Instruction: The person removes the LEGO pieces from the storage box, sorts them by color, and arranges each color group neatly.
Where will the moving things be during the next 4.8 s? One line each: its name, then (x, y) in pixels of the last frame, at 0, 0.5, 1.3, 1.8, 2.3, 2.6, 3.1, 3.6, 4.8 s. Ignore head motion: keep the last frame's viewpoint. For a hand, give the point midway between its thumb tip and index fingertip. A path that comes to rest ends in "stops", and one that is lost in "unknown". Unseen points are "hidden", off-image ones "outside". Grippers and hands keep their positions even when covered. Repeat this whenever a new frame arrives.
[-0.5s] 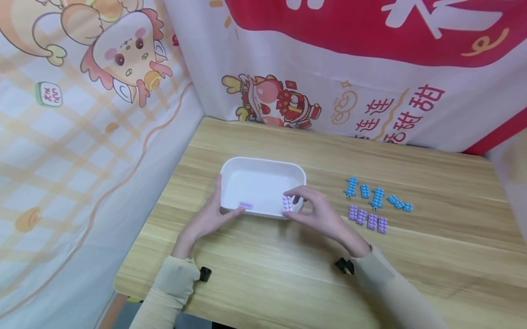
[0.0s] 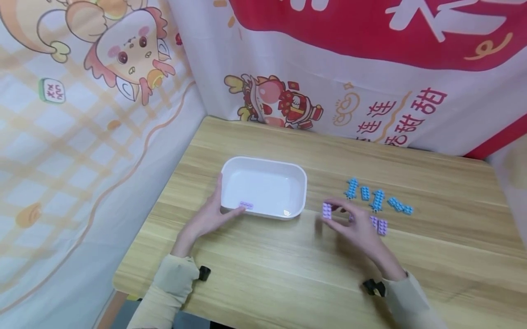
purple LEGO brick: (327, 211) (363, 221) (396, 228) (391, 229) stops
right hand: (320, 210) (356, 220) (387, 228) (381, 226) (369, 209) (345, 200) (301, 185) (262, 193) (234, 204)

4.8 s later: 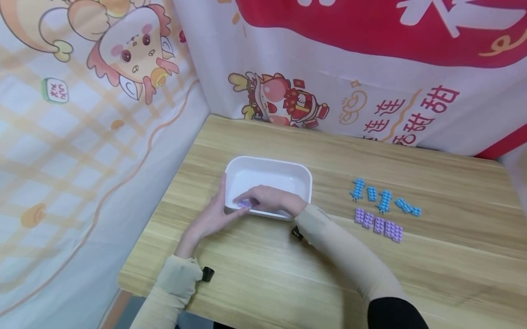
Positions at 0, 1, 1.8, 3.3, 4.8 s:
purple LEGO brick: (245, 203) (249, 195) (266, 194) (345, 207) (414, 238)
right hand: (238, 204) (244, 196) (262, 194) (341, 208) (408, 239)

